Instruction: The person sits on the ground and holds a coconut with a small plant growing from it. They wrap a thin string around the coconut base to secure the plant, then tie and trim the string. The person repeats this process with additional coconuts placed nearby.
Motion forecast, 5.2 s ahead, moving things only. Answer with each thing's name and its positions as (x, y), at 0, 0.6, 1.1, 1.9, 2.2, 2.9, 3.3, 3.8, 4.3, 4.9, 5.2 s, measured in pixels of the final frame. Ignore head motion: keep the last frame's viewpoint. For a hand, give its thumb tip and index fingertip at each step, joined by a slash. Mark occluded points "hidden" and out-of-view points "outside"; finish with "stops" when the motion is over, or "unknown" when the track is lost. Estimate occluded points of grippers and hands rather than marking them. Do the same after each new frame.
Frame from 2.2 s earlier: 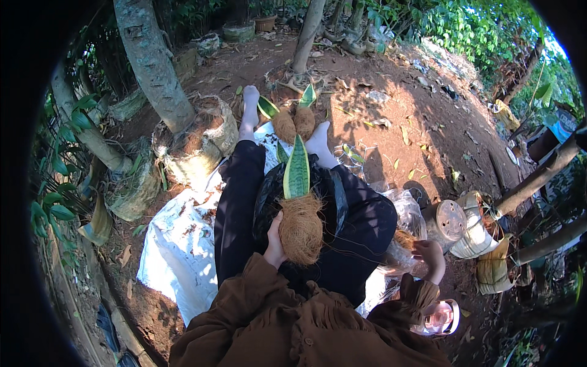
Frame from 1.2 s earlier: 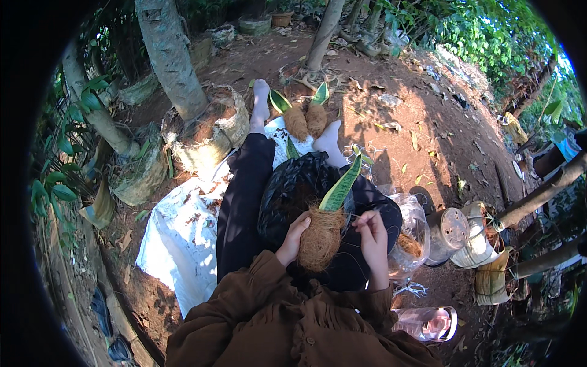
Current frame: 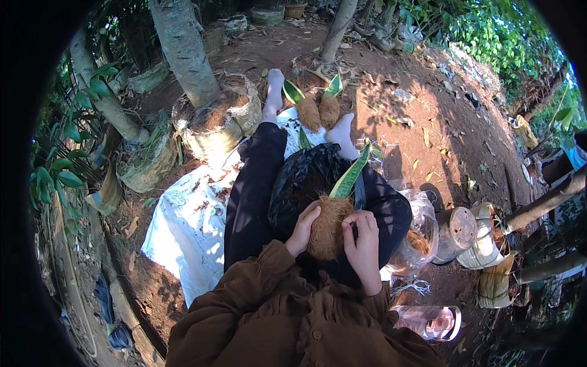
coconut-fiber ball with snake plant leaf: (329, 222) (329, 224) (329, 227) (320, 227) (320, 232) (317, 258) (312, 253) (328, 237) (321, 219) stops
thin string: (352, 222) (343, 229) (347, 228) (350, 224) (347, 230) (340, 227) (336, 225) (350, 238) (385, 219) (372, 237) (359, 211)
left hand: (317, 207)/(329, 201) (313, 207)/(333, 205) (312, 209)/(335, 210) (319, 217)/(336, 213) (321, 216)/(336, 212) (326, 238)/(339, 238) (331, 239)/(331, 227) (332, 224)/(334, 215) (313, 209)/(315, 200) (304, 201)/(307, 196) (308, 207)/(310, 199)
right hand: (346, 224)/(349, 222) (341, 229)/(341, 228) (347, 228)/(348, 226) (349, 229)/(350, 229) (345, 232)/(346, 232) (340, 236)/(340, 229) (343, 225)/(343, 220) (353, 241)/(355, 240) (407, 246)/(432, 225) (418, 247)/(413, 246) (360, 192)/(366, 182)

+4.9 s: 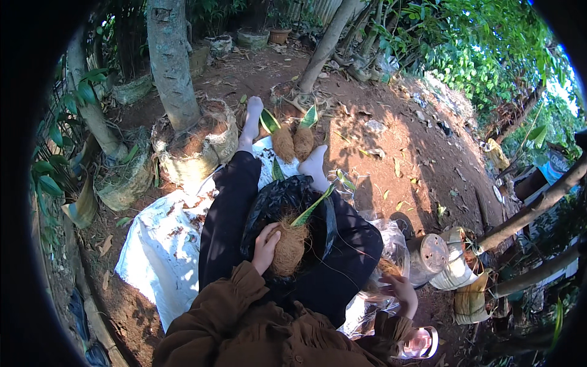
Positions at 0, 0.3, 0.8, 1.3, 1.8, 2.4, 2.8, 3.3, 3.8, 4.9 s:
coconut-fiber ball with snake plant leaf: (290, 246) (291, 248) (295, 249) (325, 242) (320, 246) (336, 250) (321, 250) (320, 252) (317, 252) (312, 255)
thin string: (344, 266) (331, 243) (358, 269) (347, 246) (340, 250) (338, 258) (336, 263) (320, 270) (344, 264) (342, 250)
left hand: (278, 232)/(280, 226) (281, 238)/(283, 230) (284, 238)/(287, 229) (314, 223)/(321, 220) (321, 239)/(320, 225) (325, 248)/(326, 228) (307, 229)/(321, 230) (309, 233)/(318, 232) (299, 235)/(320, 239) (302, 236)/(319, 237)
right hand: (390, 273)/(385, 273) (332, 225)/(338, 214) (423, 265)/(422, 263) (352, 247)/(358, 228) (341, 252)/(339, 249) (298, 262)/(295, 257) (340, 262)/(333, 262) (329, 267)/(320, 267) (351, 263)/(346, 266) (343, 252)/(344, 252)

